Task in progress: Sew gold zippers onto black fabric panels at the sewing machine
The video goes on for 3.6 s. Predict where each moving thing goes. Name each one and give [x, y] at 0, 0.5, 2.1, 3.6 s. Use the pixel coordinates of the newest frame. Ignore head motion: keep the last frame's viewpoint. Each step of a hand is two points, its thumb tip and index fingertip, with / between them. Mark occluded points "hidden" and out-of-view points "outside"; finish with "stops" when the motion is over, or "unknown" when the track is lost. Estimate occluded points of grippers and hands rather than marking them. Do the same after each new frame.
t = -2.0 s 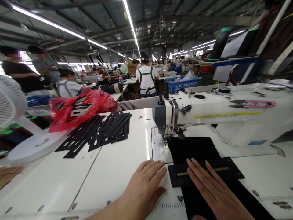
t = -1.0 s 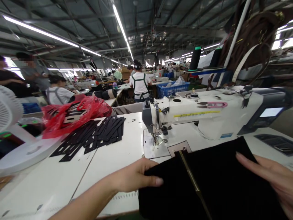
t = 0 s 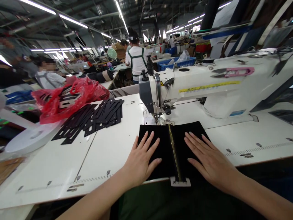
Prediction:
black fabric panel with gold zipper: [174, 152] [172, 152] [170, 147] [172, 151]
left hand: [159, 158]/[160, 139] [183, 204]/[179, 159] [177, 171]/[180, 165] [171, 169]/[176, 143]
right hand: [188, 158]/[183, 139] [193, 178]/[182, 169] [188, 147]/[179, 148] [189, 173]/[180, 182]

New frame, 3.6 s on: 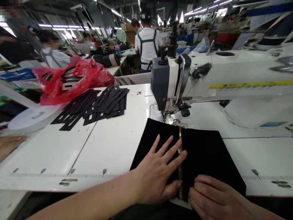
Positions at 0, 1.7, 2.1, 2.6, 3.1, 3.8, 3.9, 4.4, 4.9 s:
black fabric panel with gold zipper: [183, 162] [187, 168] [189, 184] [181, 192] [179, 194] [178, 190] [177, 189] [172, 188] [170, 193]
left hand: [178, 182]/[188, 152] [187, 151]/[183, 149] [187, 174]/[189, 172] [182, 186]/[186, 177] [174, 188]/[175, 186] [161, 181]/[157, 182] [158, 179]/[156, 180] [154, 182]/[151, 184] [154, 183]/[152, 183]
right hand: [209, 205]/[190, 206] [206, 194]/[198, 194] [193, 164]/[193, 169] [194, 176]/[196, 183] [213, 177]/[220, 169] [225, 175]/[225, 176] [227, 169]/[219, 169] [218, 166]/[217, 169] [216, 171]/[202, 150]

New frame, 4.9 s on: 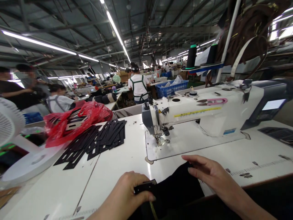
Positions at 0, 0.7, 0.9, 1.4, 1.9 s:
black fabric panel with gold zipper: [165, 196] [157, 190] [159, 187] [158, 185] [158, 189]
left hand: [153, 193]/[152, 194] [151, 190]/[152, 182] [151, 187]/[151, 181] [149, 170]/[149, 160] [142, 170]/[137, 183]
right hand: [188, 167]/[182, 158] [190, 173]/[193, 162] [188, 173]/[195, 168] [185, 163]/[186, 164] [185, 148]/[186, 148]

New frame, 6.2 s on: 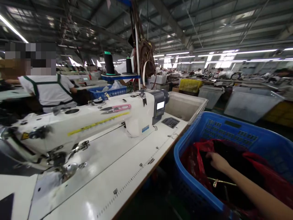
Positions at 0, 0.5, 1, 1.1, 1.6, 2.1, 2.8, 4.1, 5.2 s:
black fabric panel with gold zipper: [227, 174] [232, 167] [158, 166] [131, 177] [109, 189] [116, 187] [89, 210] [98, 189] [92, 193]
right hand: [203, 158]/[203, 155] [217, 136]/[221, 141] [150, 132]/[149, 135] [126, 146]/[129, 151] [119, 157]/[123, 157] [118, 152]/[122, 147] unknown

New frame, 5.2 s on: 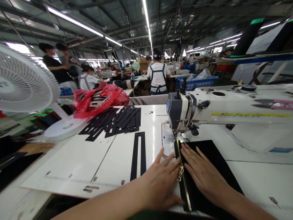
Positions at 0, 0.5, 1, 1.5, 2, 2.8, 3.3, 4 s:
black fabric panel with gold zipper: [206, 177] [205, 173] [203, 169] [206, 170] [207, 164] [206, 168] [205, 160] [204, 152]
black slotted rectangular strip: [139, 157] [145, 171] [159, 170] [182, 168] [181, 163] [179, 165] [181, 159] [183, 155]
left hand: [188, 206]/[187, 167] [140, 199]/[146, 177] [150, 172]/[161, 159] [174, 156]/[178, 153] [177, 157]/[180, 152] [176, 156]/[178, 154] [180, 155]/[179, 154] [180, 146]/[179, 149]
right hand: [186, 165]/[179, 149] [187, 162]/[180, 150] [187, 165]/[181, 147] [189, 166]/[180, 150] [189, 165]/[177, 147] [184, 165]/[177, 148] [191, 167]/[178, 151] [190, 156]/[180, 142]

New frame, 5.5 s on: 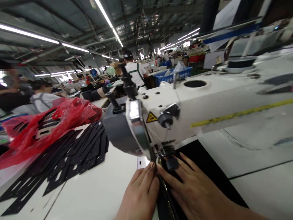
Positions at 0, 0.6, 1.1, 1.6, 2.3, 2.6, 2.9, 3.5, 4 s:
black fabric panel with gold zipper: [199, 180] [200, 184] [201, 185] [194, 176] [196, 180] [197, 181] [196, 183] stops
black slotted rectangular strip: [166, 194] [167, 198] [168, 196] [166, 188] [167, 191] [167, 192] [168, 195] [167, 192] [166, 194]
left hand: [158, 182]/[161, 176] [154, 185]/[162, 173] [159, 185]/[163, 172] [162, 179]/[164, 170] [162, 181]/[163, 174] [161, 183]/[163, 173] [162, 182]/[163, 173] [161, 177]/[164, 171] [160, 201]/[165, 188]
right hand: [177, 186]/[157, 165] [173, 191]/[158, 167] [176, 192]/[160, 169] [179, 187]/[156, 171] [180, 187]/[158, 168] [179, 188]/[157, 170] [178, 187]/[156, 169] [179, 185]/[157, 167] [187, 206]/[162, 186]

